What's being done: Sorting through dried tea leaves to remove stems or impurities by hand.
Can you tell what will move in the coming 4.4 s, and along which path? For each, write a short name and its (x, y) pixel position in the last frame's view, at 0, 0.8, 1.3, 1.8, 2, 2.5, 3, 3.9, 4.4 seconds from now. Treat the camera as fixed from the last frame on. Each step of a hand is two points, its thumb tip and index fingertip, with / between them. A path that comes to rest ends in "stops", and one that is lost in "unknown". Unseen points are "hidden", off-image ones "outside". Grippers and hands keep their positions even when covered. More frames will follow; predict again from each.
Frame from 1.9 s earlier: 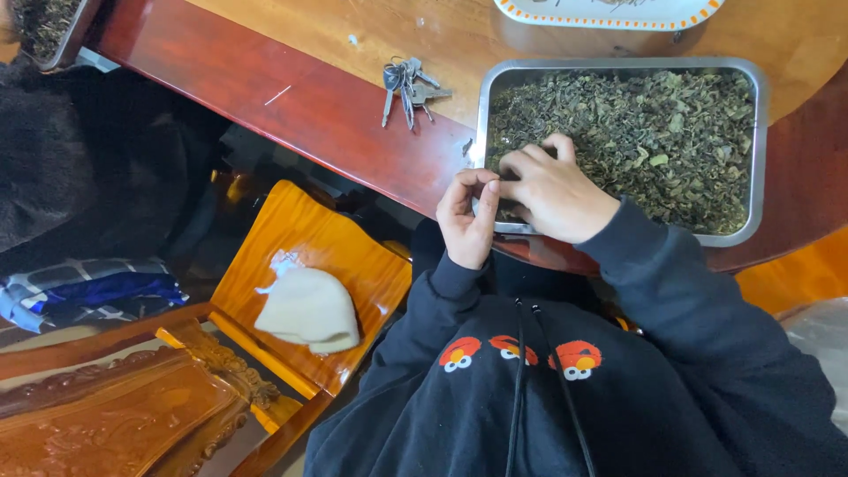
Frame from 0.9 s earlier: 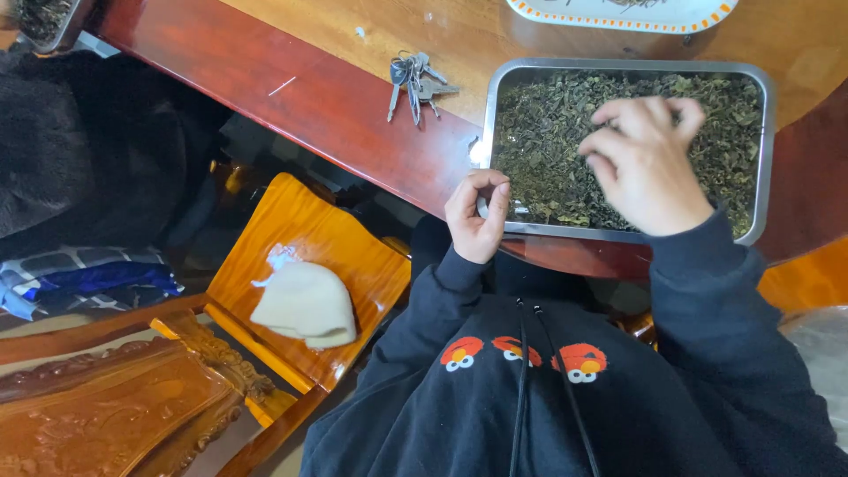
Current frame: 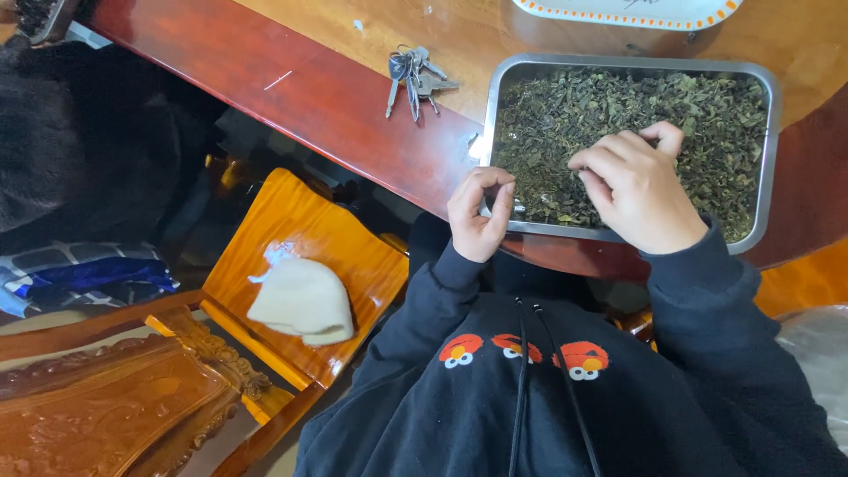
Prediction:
small dried tea stem: (574, 170) (526, 181) hidden hidden hidden hidden hidden hidden hidden
left hand: (510, 181)/(512, 181) (524, 179)/(526, 178) (503, 181)/(511, 178) (475, 154)/(474, 132) (476, 143)/(476, 147) outside (545, 193)/(556, 144) (539, 174)/(537, 174) (510, 192)/(513, 181)
right hand: (584, 169)/(580, 173) (532, 175)/(536, 180) (589, 113)/(584, 150) outside (767, 89)/(761, 87) (804, 168)/(801, 163) (796, 166)/(791, 162) stops

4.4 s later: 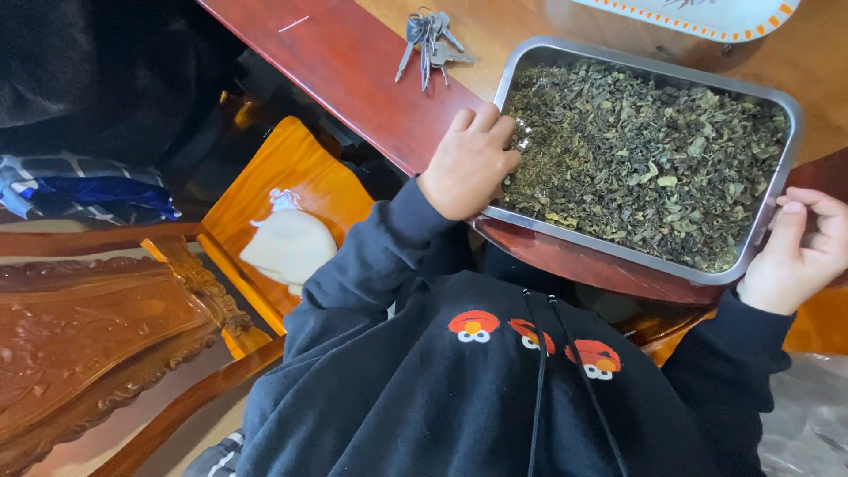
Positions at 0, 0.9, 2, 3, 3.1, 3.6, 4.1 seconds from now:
left hand: (501, 178)/(506, 167) (548, 100)/(546, 108) (590, 28)/(588, 20) (529, 170)/(530, 161) (535, 169)/(534, 165) (548, 222)/(536, 181) (523, 173)/(521, 165)
right hand: (795, 205)/(791, 198) (772, 212)/(764, 210) (629, 245)/(617, 240) (587, 240)/(576, 233) stops

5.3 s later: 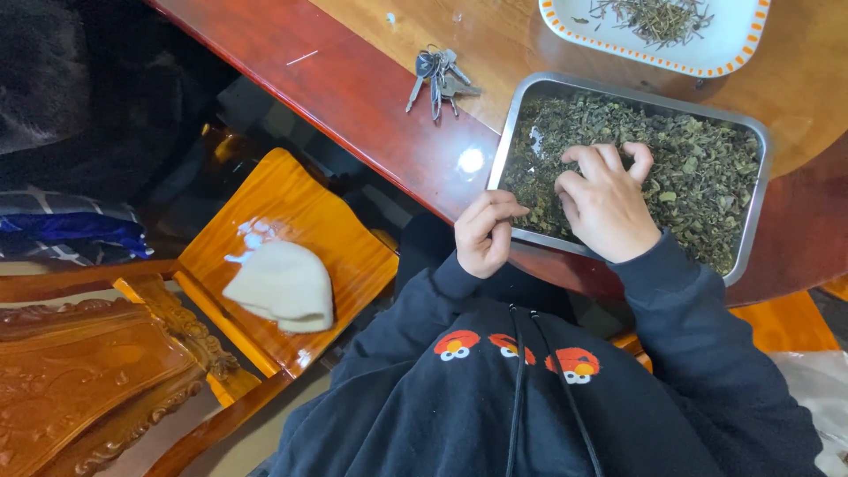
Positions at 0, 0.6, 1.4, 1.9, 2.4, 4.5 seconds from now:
left hand: (500, 206)/(529, 210) (501, 213)/(526, 213) (569, 215)/(574, 198) (575, 215)/(568, 198) (580, 209)/(571, 192) (540, 127)/(547, 129)
right hand: (566, 191)/(563, 194) (634, 165)/(630, 185) outside unknown

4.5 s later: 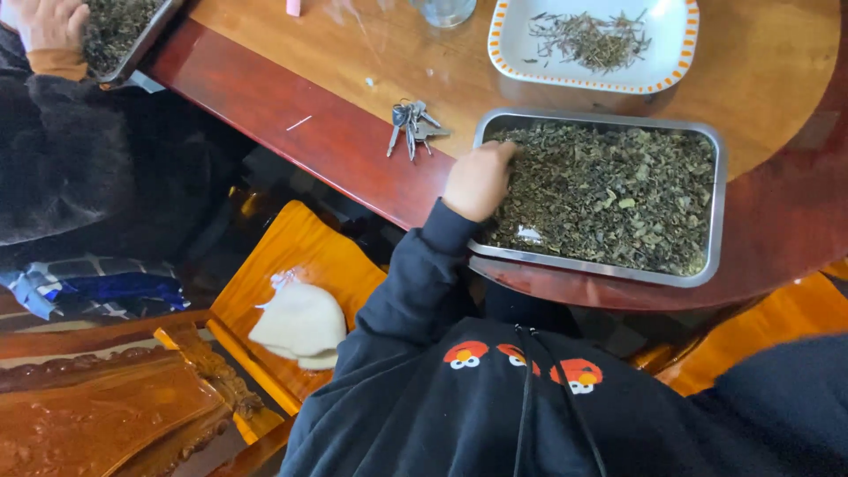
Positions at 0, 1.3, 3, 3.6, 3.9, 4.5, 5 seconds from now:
small dried tea stem: hidden hidden hidden hidden (588, 188) (621, 201) (601, 226)
left hand: (506, 158)/(513, 158) (466, 215)/(485, 208) (521, 190)/(521, 184) (506, 198)/(512, 172) (505, 198)/(510, 178) (547, 201)/(544, 189) (527, 154)/(533, 141)
right hand: (768, 195)/(769, 168) (555, 202)/(554, 205) unknown

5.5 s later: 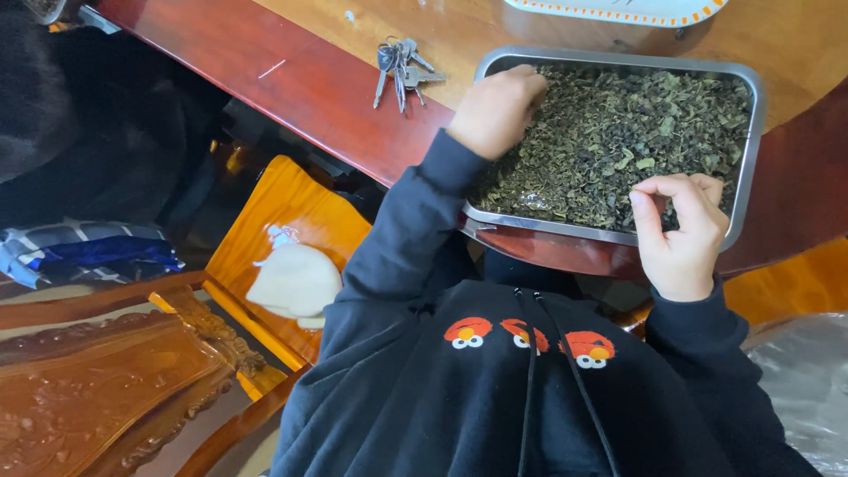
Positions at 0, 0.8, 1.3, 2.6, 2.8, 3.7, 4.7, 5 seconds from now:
small dried tea stem: (632, 191) (655, 197) (644, 199) (646, 201) (643, 197) hidden hidden hidden
small dried tea stem: hidden hidden hidden (543, 135) (536, 147) (505, 181) (496, 181) (492, 178)
left hand: (522, 107)/(532, 107) (565, 130)/(551, 113) (517, 134)/(533, 128) (540, 135)/(532, 141) (527, 149)/(531, 150) (496, 184)/(502, 176) (488, 183)/(495, 170) (484, 183)/(490, 172)
right hand: (640, 188)/(639, 193) (662, 196)/(663, 200) (651, 196)/(652, 201) (653, 198)/(653, 204) (652, 191)/(652, 197) (615, 39)/(606, 26) (532, 150)/(540, 142) (567, 162)/(576, 165)

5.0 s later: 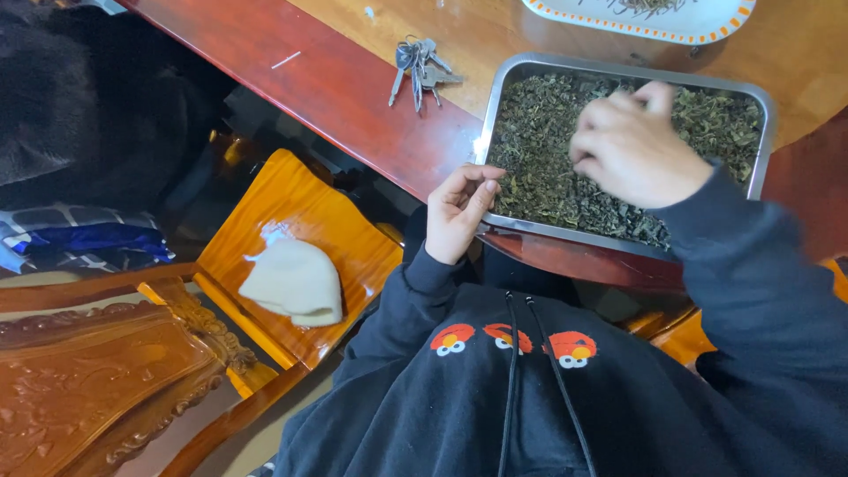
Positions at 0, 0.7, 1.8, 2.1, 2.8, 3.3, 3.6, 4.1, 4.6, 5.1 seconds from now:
left hand: (493, 183)/(499, 173) (494, 186)/(500, 175) (494, 189)/(502, 180) (496, 189)/(503, 177) (497, 189)/(505, 180) (501, 184)/(510, 169) (571, 26)/(582, 17) (590, 58)/(607, 65) (563, 113)/(575, 108) (515, 156)/(534, 135)
right hand: (573, 167)/(581, 171) (597, 146)/(575, 136) (600, 84)/(605, 99) (624, 33)/(626, 20) (593, 119)/(598, 142) (581, 162)/(590, 165) (618, 162)/(614, 145) (642, 186)/(639, 183) (642, 189)/(640, 184) (629, 191)/(629, 184)

